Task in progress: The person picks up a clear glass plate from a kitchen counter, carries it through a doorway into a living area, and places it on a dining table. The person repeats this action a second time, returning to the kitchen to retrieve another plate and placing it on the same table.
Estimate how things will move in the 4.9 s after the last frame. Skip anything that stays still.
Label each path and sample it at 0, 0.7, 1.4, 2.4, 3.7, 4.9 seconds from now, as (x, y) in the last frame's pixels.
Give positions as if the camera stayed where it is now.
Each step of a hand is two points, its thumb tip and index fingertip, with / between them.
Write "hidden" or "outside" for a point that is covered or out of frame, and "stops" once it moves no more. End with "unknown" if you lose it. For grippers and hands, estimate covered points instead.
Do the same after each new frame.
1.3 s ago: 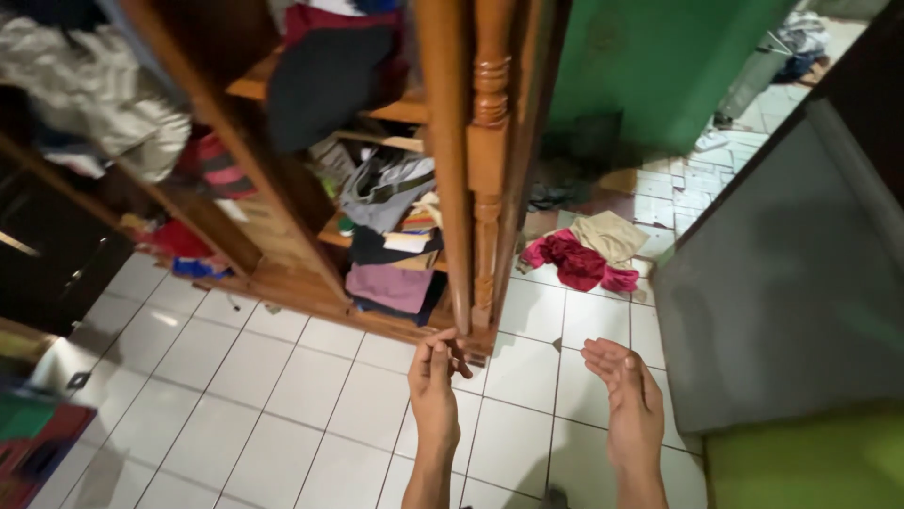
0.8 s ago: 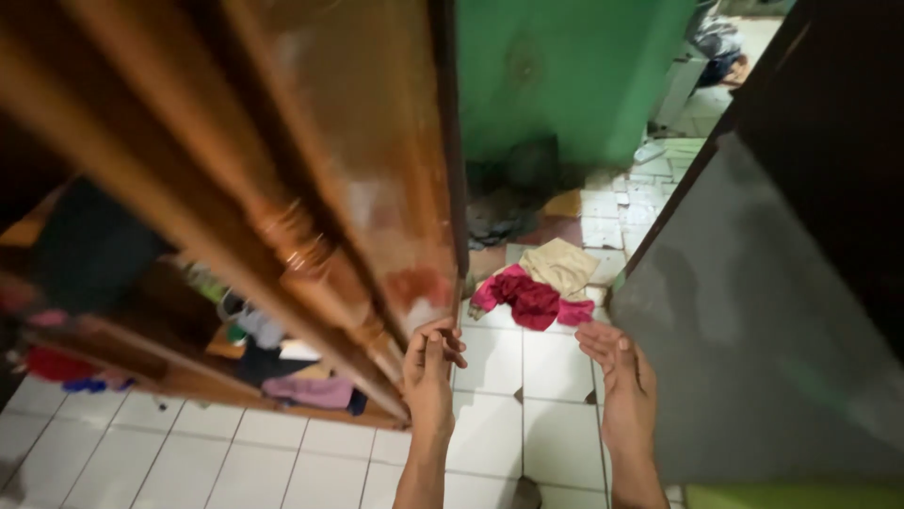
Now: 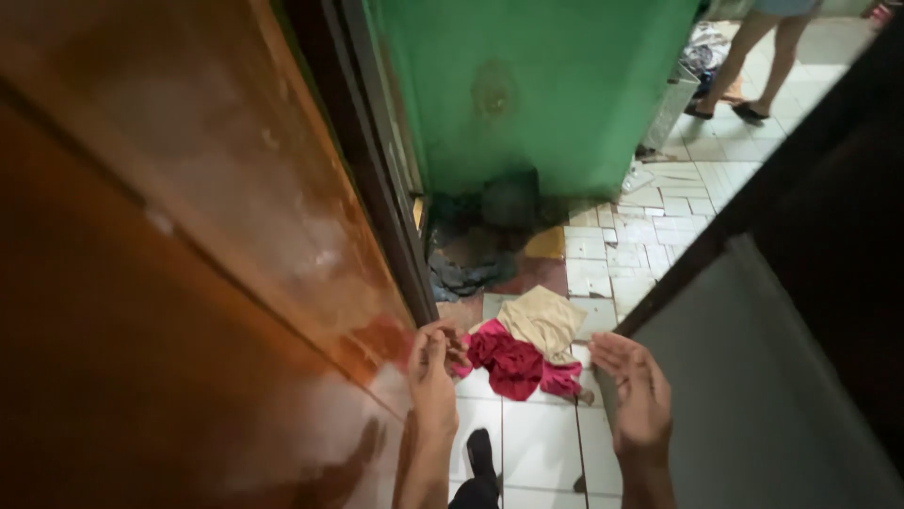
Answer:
left hand: (437, 334)/(452, 328) (456, 167)/(466, 162) (546, 47)/(555, 49) outside outside outside
right hand: (641, 351)/(606, 339) (601, 157)/(580, 157) (662, 40)/(646, 47) (827, 4)/(814, 10) outside outside

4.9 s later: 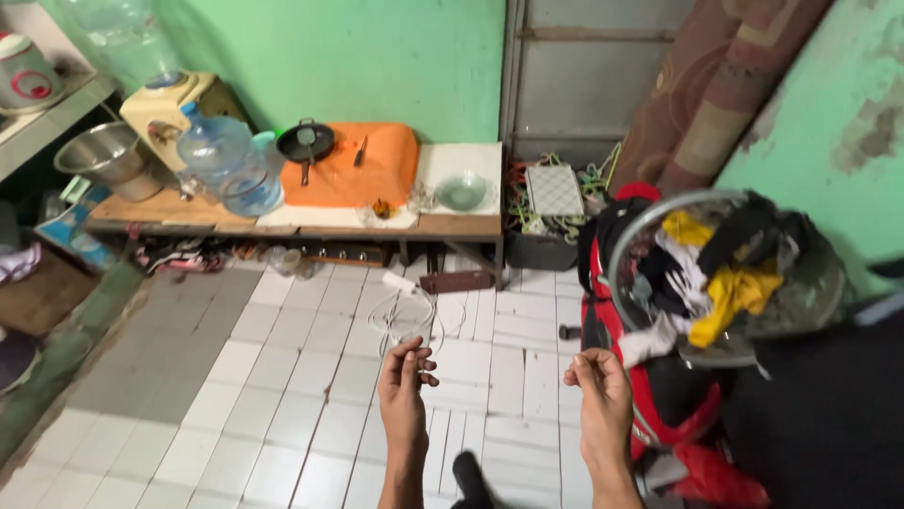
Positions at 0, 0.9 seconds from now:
left hand: (410, 352)/(421, 340) (398, 168)/(403, 168)
right hand: (580, 358)/(578, 357) (497, 174)/(491, 177)

